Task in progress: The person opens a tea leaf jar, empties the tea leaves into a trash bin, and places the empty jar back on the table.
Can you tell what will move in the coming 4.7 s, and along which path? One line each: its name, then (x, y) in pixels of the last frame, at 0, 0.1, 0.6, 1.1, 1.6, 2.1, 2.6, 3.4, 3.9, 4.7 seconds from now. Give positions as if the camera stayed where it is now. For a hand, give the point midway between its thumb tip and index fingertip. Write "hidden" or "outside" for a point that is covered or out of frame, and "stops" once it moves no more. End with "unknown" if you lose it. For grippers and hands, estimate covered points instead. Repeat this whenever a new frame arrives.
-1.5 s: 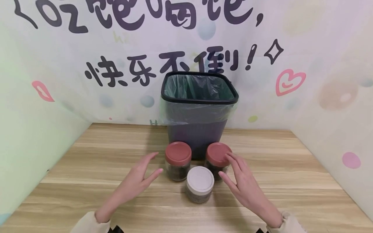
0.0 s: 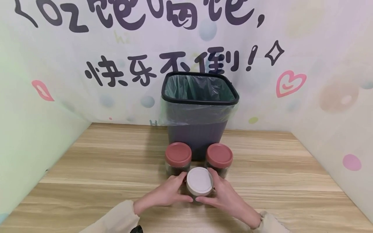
clear tea leaf jar: (199, 194) (199, 194) (198, 195) (198, 195) (199, 196) (199, 195) (197, 194) (194, 191) (194, 192) (194, 201)
white jar lid: (199, 181) (199, 180) (199, 182) (199, 183) (199, 185) (200, 184) (199, 180) (196, 179) (197, 182) (198, 192)
left hand: (191, 187) (191, 187) (192, 189) (193, 189) (193, 190) (195, 190) (198, 188) (198, 184) (199, 186) (200, 195)
right hand: (201, 183) (200, 182) (198, 184) (198, 185) (198, 186) (198, 186) (197, 182) (190, 176) (190, 178) (189, 187)

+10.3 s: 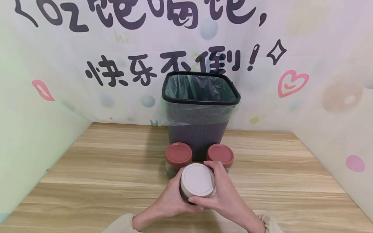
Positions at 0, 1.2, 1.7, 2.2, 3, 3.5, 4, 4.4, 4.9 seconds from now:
clear tea leaf jar: (196, 193) (195, 193) (196, 193) (195, 194) (196, 194) (196, 194) (193, 190) (188, 187) (187, 185)
white jar lid: (198, 179) (198, 179) (198, 180) (199, 180) (199, 181) (201, 181) (210, 176) (225, 184) (221, 196)
right hand: (196, 180) (196, 178) (194, 179) (197, 181) (193, 178) (196, 180) (205, 175) (218, 182) (215, 195)

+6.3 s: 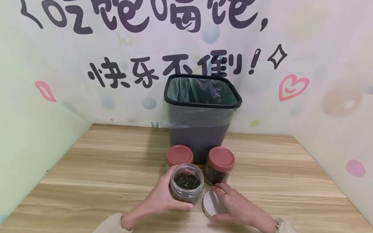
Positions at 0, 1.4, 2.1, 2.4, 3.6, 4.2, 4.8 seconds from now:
clear tea leaf jar: (187, 184) (152, 101) (153, 75) (159, 71) (181, 73) (187, 76) (190, 77)
left hand: (191, 185) (155, 100) (154, 75) (159, 71) (182, 73) (188, 79) (188, 80)
right hand: (209, 203) (235, 155) (239, 101) (235, 101) stops

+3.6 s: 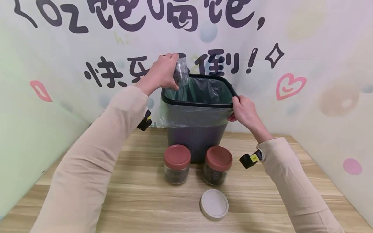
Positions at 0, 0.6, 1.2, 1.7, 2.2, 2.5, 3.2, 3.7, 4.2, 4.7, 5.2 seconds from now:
clear tea leaf jar: (178, 72) (184, 76) (187, 76) (188, 77) stops
left hand: (179, 73) (185, 78) (186, 79) (186, 80) (185, 79) (185, 78) (185, 75) stops

